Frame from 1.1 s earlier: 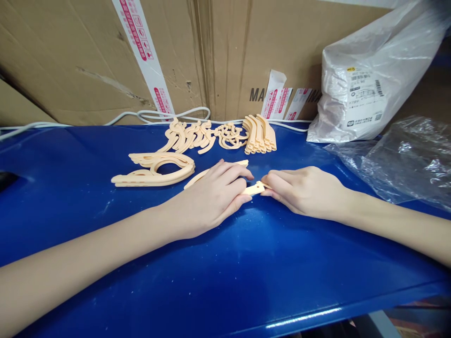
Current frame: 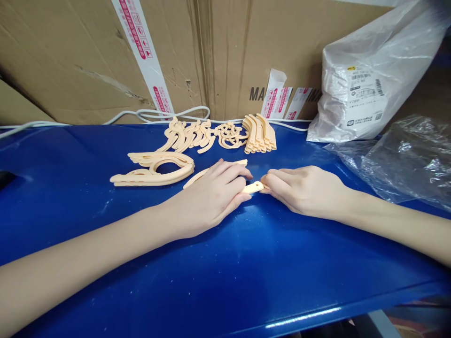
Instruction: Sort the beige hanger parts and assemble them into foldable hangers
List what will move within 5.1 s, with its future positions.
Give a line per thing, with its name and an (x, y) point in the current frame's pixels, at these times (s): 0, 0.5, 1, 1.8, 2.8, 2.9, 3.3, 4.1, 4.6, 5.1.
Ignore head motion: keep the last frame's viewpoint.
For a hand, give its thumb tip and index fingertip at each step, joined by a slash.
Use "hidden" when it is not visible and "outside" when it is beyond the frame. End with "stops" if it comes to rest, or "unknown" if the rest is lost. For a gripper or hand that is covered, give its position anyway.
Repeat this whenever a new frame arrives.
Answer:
beige foldable hanger: (252, 188) (252, 189) (254, 189) (254, 191) (240, 212) (240, 214) (240, 218) (239, 205) (246, 196) (254, 192)
left hand: (249, 196)/(245, 200) (250, 196)/(244, 202) (249, 196)/(245, 202) (250, 198)/(243, 204) (220, 183)/(236, 176) (221, 182)/(235, 174) (226, 179)/(232, 170) (236, 185)/(233, 175) (219, 181)/(234, 178) (233, 197)/(233, 183)
right hand: (265, 190)/(274, 191) (263, 189)/(274, 188) (259, 194)/(271, 189) (261, 195)/(271, 192) (272, 211)/(265, 212) (273, 212)/(263, 213) (275, 220)/(265, 228) (275, 205)/(250, 207) (273, 182)/(260, 182) (262, 197)/(252, 176)

